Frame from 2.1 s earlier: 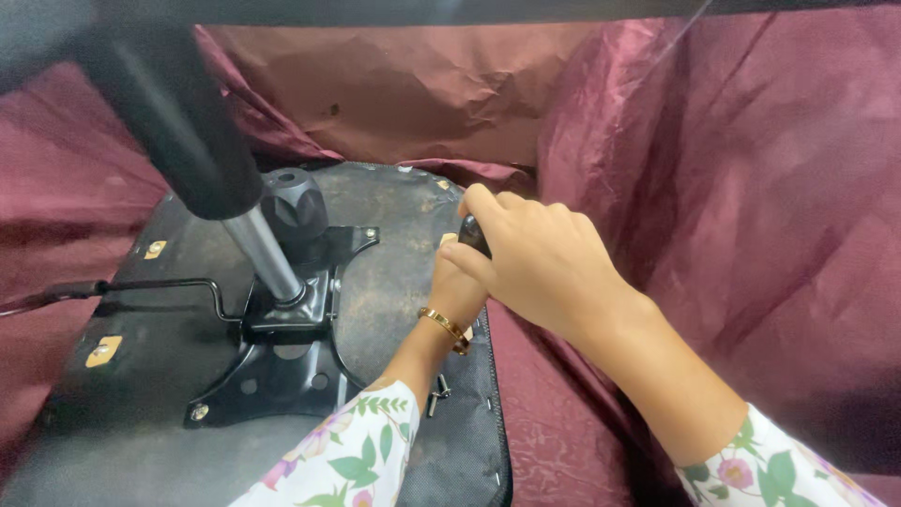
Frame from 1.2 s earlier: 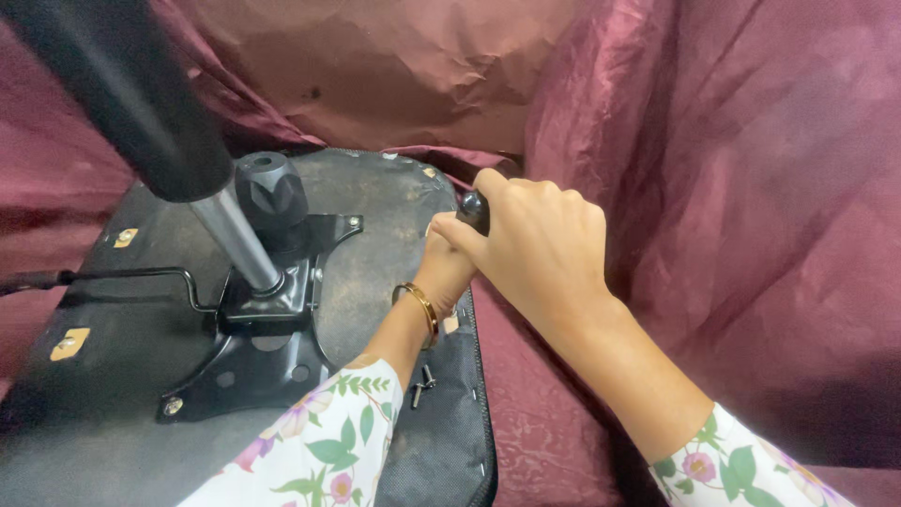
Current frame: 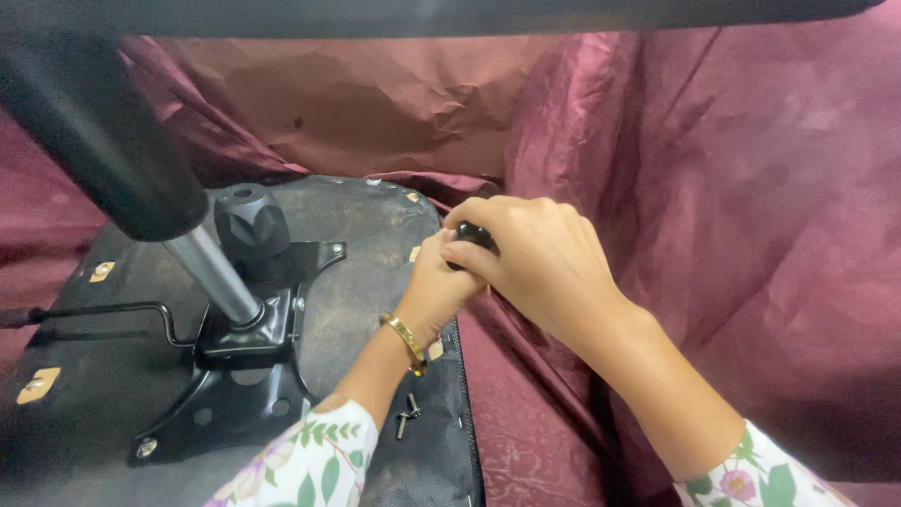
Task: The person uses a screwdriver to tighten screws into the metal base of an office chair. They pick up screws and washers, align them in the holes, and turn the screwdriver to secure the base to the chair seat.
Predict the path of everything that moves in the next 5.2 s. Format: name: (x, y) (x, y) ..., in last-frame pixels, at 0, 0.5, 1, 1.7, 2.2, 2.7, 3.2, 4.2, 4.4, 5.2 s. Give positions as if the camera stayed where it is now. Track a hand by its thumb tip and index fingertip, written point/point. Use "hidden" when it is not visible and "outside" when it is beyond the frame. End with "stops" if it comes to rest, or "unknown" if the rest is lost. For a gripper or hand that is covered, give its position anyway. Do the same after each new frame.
black-handled screwdriver: (472, 246) (456, 253) (448, 249) (459, 275) (457, 262) (444, 259) (468, 248) (466, 251) (469, 245) (471, 258)
left hand: (493, 265)/(492, 242) (485, 254)/(479, 258) (469, 260)/(460, 237) (477, 285)/(479, 262) (489, 260)/(482, 256) (472, 254)/(451, 232) (498, 258)/(483, 249) (499, 261)/(485, 246) (499, 258)/(489, 261) (496, 269)/(486, 260)
right hand: (451, 251)/(457, 230) (421, 257)/(463, 249) (431, 260)/(454, 233) (446, 262)/(436, 228) (437, 245)/(449, 241) (437, 267)/(431, 229) (437, 258)/(476, 225) (437, 260)/(468, 235) (434, 255)/(483, 233) (445, 260)/(479, 238)

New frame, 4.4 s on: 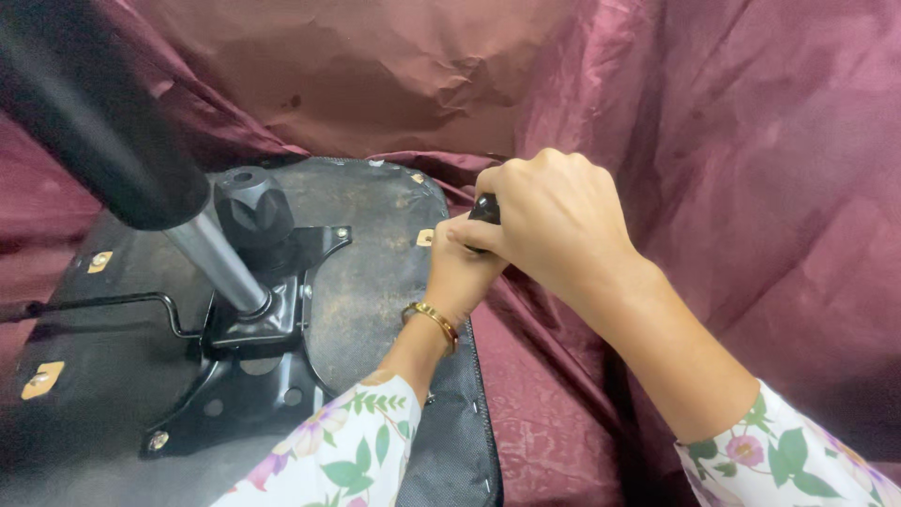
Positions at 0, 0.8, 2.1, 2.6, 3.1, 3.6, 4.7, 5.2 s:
black-handled screwdriver: (483, 221) (485, 235) (480, 227) (463, 225) (471, 230) (480, 224) (474, 228) (459, 235)
left hand: (513, 235)/(503, 238) (511, 247)/(500, 237) (503, 233)/(490, 223) (495, 239)/(485, 250) (505, 240)/(499, 247) (507, 223)/(506, 212) (514, 239)/(500, 241) (483, 231)/(477, 241)
right hand: (449, 232)/(500, 208) (460, 236)/(495, 214) (457, 229)/(488, 204) (436, 235)/(479, 210) (473, 240)/(465, 209) (476, 228)/(470, 201) (450, 211)/(517, 206) (444, 224)/(489, 216)

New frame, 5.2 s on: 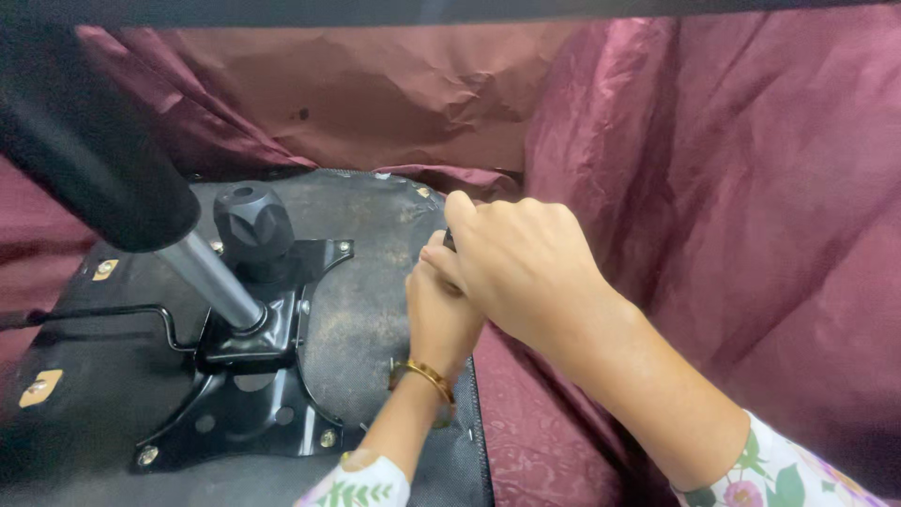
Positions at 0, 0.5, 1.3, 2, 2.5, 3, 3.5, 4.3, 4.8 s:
black-handled screwdriver: (450, 256) (415, 255) (472, 247) (453, 244) (451, 244) (458, 252) (448, 251) (454, 247) (464, 248)
left hand: (478, 251)/(472, 260) (475, 261)/(464, 246) (487, 252)/(477, 234) (488, 255)/(480, 263) (477, 235)/(472, 211) (496, 257)/(476, 245) (491, 259)/(475, 257) (489, 245)/(476, 245) (502, 257)/(498, 255)
right hand: (432, 248)/(480, 240) (388, 263)/(447, 251) (446, 263)/(468, 222) (431, 267)/(450, 222) (452, 247)/(442, 221) (440, 254)/(480, 219) (416, 239)/(474, 225) (436, 245)/(449, 203) (440, 246)/(462, 212)

